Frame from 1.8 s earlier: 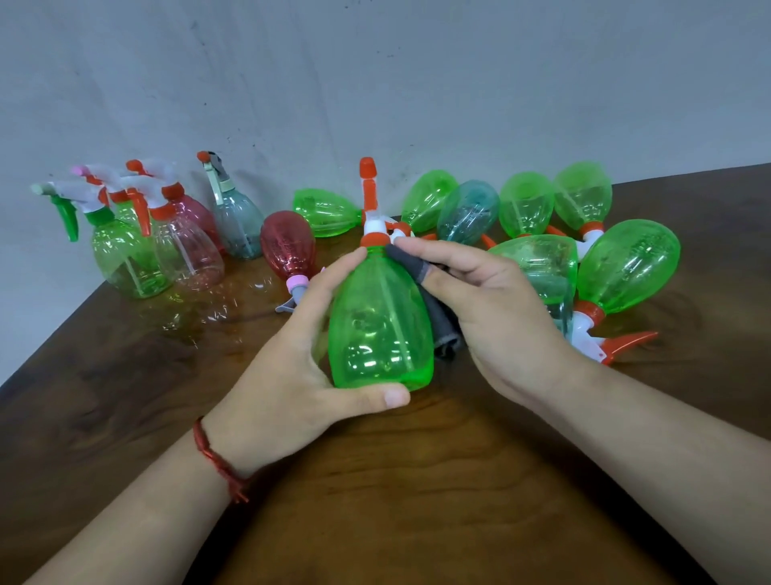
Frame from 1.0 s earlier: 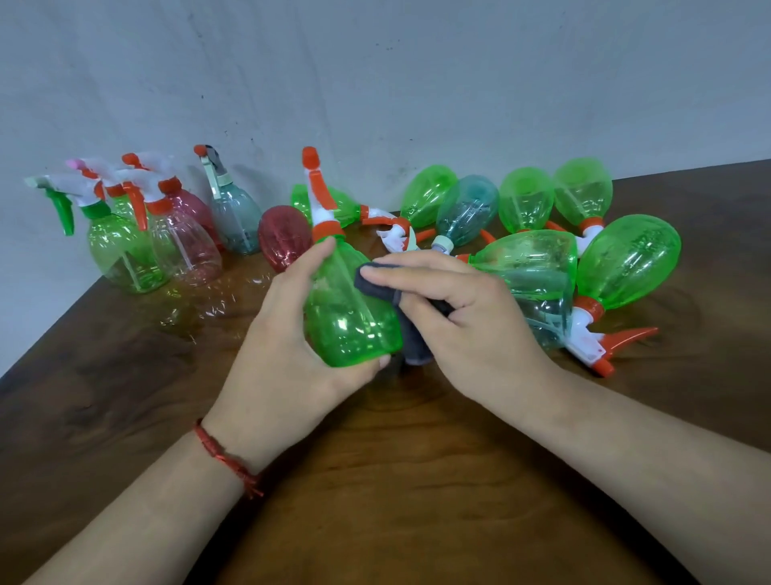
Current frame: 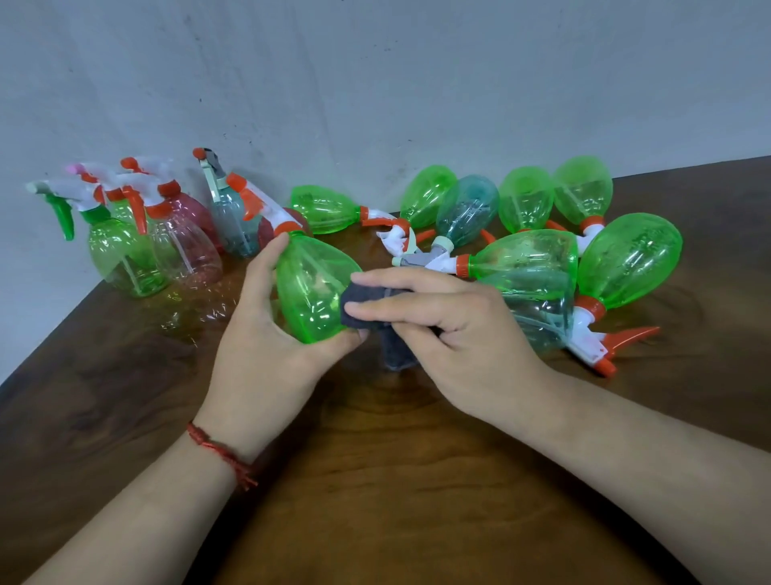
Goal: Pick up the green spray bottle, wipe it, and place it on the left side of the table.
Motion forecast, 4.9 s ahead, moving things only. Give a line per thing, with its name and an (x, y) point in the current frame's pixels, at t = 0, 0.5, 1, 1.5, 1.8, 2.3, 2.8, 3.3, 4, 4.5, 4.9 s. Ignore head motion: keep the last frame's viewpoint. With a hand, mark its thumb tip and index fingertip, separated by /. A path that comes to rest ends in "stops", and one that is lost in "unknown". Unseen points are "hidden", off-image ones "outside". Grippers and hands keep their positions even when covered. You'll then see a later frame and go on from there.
green spray bottle with orange trigger: (313, 277) (387, 311) (317, 270) (361, 292) (383, 309) (314, 277) (379, 302) (321, 274) (384, 307) (317, 268) (333, 277)
dark gray cloth: (388, 326) (440, 293) (393, 319) (422, 309) (437, 300) (387, 327) (437, 297) (391, 321) (437, 295) (400, 319) (413, 305)
left hand: (371, 335)/(299, 234) (410, 404)/(369, 259) (369, 325)/(297, 225) (402, 371)/(344, 245) (397, 400)/(369, 262) (368, 333)/(298, 232) (403, 392)/(362, 251) (371, 336)/(305, 228) (408, 392)/(366, 253) (363, 322)/(297, 219) (344, 289)/(307, 229)
right hand: (402, 305)/(359, 299) (415, 258)/(406, 237) (410, 297)/(370, 283) (412, 276)/(387, 253) (418, 264)/(403, 241) (401, 308)/(361, 298) (419, 262)/(399, 239) (407, 301)/(368, 292) (421, 262)/(400, 240) (401, 296)/(380, 269) (420, 281)/(390, 262)

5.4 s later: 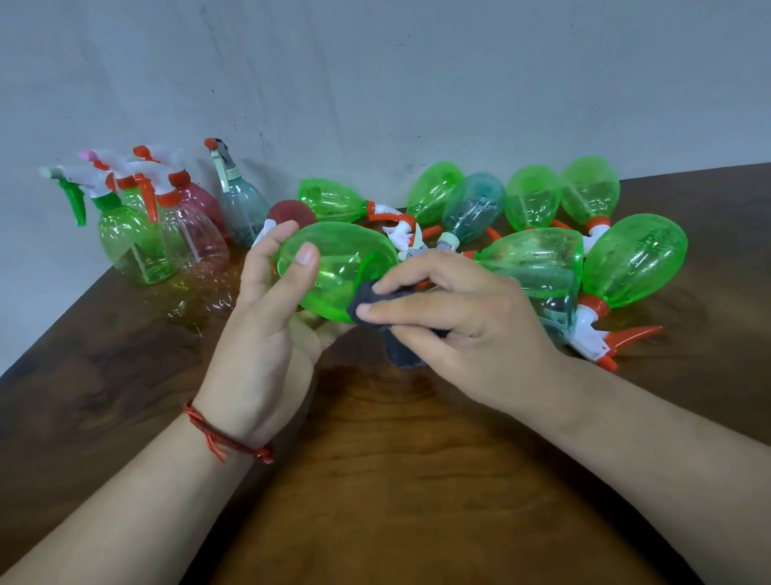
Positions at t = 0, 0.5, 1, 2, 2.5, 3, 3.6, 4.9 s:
green spray bottle with orange trigger: (333, 265) (340, 264) (324, 262) (371, 302) (395, 318) (374, 299) (388, 325) (366, 278)
dark gray cloth: (398, 326) (417, 316) (417, 307) (440, 262) (455, 258) (433, 294) (477, 247) (434, 313)
left hand: (317, 249)/(306, 224) (319, 257)/(308, 221) (332, 262)/(297, 217) (406, 340)/(326, 211) (436, 375)/(387, 228) (384, 356)/(378, 230) (407, 365)/(372, 223) (371, 285)/(315, 215)
right hand: (393, 303)/(370, 299) (415, 274)/(419, 252) (411, 283)/(412, 258) (442, 250)/(427, 223) (456, 230)/(440, 208) (439, 244)/(414, 225) (479, 217)/(454, 193) (420, 271)/(406, 246)

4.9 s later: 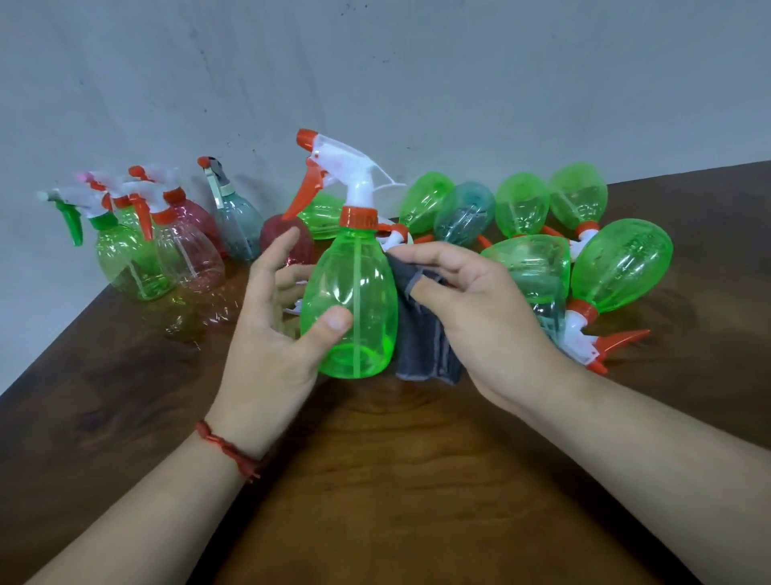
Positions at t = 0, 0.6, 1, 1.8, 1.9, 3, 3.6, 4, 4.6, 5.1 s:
green spray bottle with orange trigger: (352, 292) (339, 297) (352, 304) (364, 333) (370, 339) (332, 317) (325, 303) (321, 295) (310, 274) (227, 280)
dark gray cloth: (422, 323) (416, 306) (407, 309) (445, 250) (423, 266) (436, 295) (434, 308) (409, 358) (374, 351) (254, 334)
left hand: (354, 300)/(302, 231) (327, 297)/(342, 269) (316, 284)/(327, 236) (390, 339)/(374, 261) (405, 347)/(384, 269) (342, 307)/(329, 231) unknown
right hand: (407, 282)/(392, 258) (407, 278)/(405, 253) (388, 291)/(388, 269) (442, 233)/(437, 193) (415, 251)/(403, 218) (433, 259)/(409, 245) (427, 269)/(411, 251) (391, 326)/(364, 279) (366, 323)/(338, 278) (228, 309)/(217, 254)

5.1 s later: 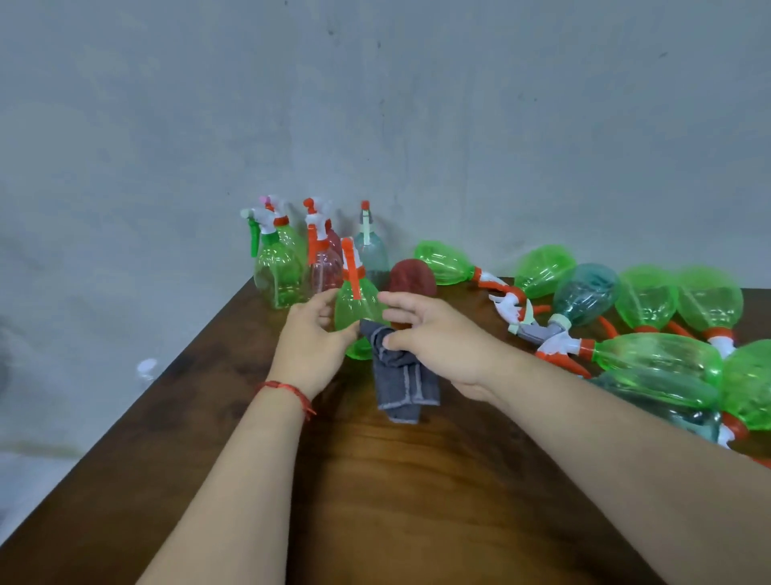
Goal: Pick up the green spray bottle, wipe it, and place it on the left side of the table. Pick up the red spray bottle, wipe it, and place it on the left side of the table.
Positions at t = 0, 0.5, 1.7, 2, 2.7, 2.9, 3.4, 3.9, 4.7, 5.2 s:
green spray bottle with orange trigger: (357, 309) (364, 285) (367, 272) stops
dark gray cloth: (401, 372) (384, 345) (444, 355) (528, 408) (540, 416) (535, 418) (534, 415) (534, 404) (573, 392) (572, 392)
red spray bottle with pink trigger: (412, 283) (412, 283) (412, 283) (412, 283) (423, 318) (426, 331) (414, 358) (434, 336) (493, 356) (491, 358)
left hand: (374, 323)/(354, 290) (345, 327)/(345, 293) (367, 311)/(381, 296) (414, 355)/(420, 323) (426, 357)/(434, 332) (441, 379)/(464, 359) (416, 393)/(434, 316) (468, 346)/(431, 321) (523, 443)/(506, 315) (523, 437)/(507, 319)
right hand: (387, 345)/(379, 293) (375, 322)/(366, 279) (438, 322)/(429, 294) (535, 384)/(526, 345) (547, 385)/(540, 343) (538, 386)/(534, 347) (540, 385)/(538, 347) (537, 388)/(537, 352) (571, 361)/(568, 328) (576, 373)/(548, 353)

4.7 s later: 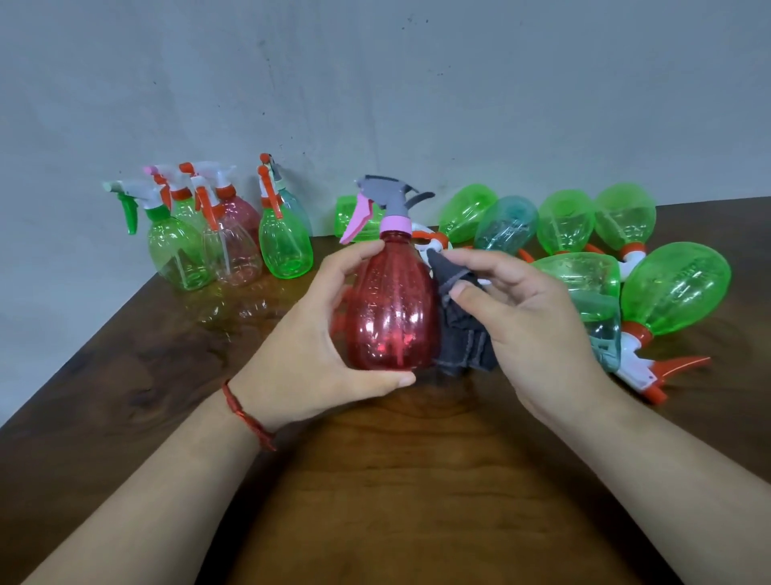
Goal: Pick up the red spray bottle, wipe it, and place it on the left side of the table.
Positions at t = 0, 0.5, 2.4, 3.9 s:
dark gray cloth: (460, 320) (457, 319) (459, 306) (429, 304)
red spray bottle with pink trigger: (393, 298) (395, 302) (417, 317) (386, 296)
left hand: (411, 379)/(384, 248) (417, 374)/(390, 254) (437, 372)/(413, 257) (428, 368)/(386, 248)
right hand: (458, 288)/(447, 253) (463, 300)/(426, 281) (459, 277)/(427, 262) (435, 294)/(401, 291)

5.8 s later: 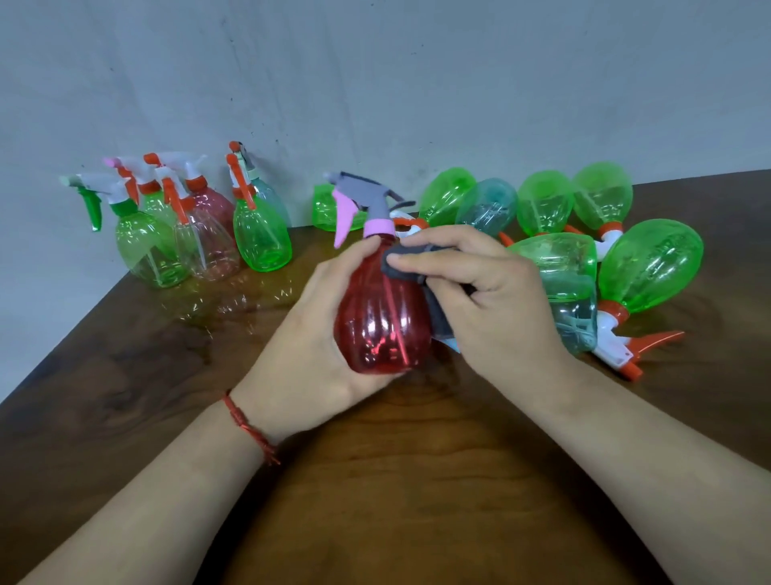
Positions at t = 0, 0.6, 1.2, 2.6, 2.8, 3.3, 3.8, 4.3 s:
dark gray cloth: (430, 289) (404, 320) (441, 292) (447, 293) (442, 295) (408, 314) (450, 289) (393, 322)
red spray bottle with pink trigger: (382, 298) (335, 271) (390, 301) (392, 312) (393, 316) (346, 277) (397, 305) (337, 276)
left hand: (421, 355)/(380, 237) (389, 331)/(322, 218) (422, 376)/(383, 245) (404, 404)/(388, 269) (413, 392)/(389, 257) (393, 346)/(344, 225) (418, 382)/(390, 244) (384, 339)/(334, 230)
right hand: (429, 268)/(396, 259) (411, 300)/(373, 300) (442, 266)/(407, 246) (439, 258)/(416, 242) (439, 270)/(410, 259) (418, 289)/(384, 282) (447, 255)/(418, 238) (405, 307)/(366, 306)

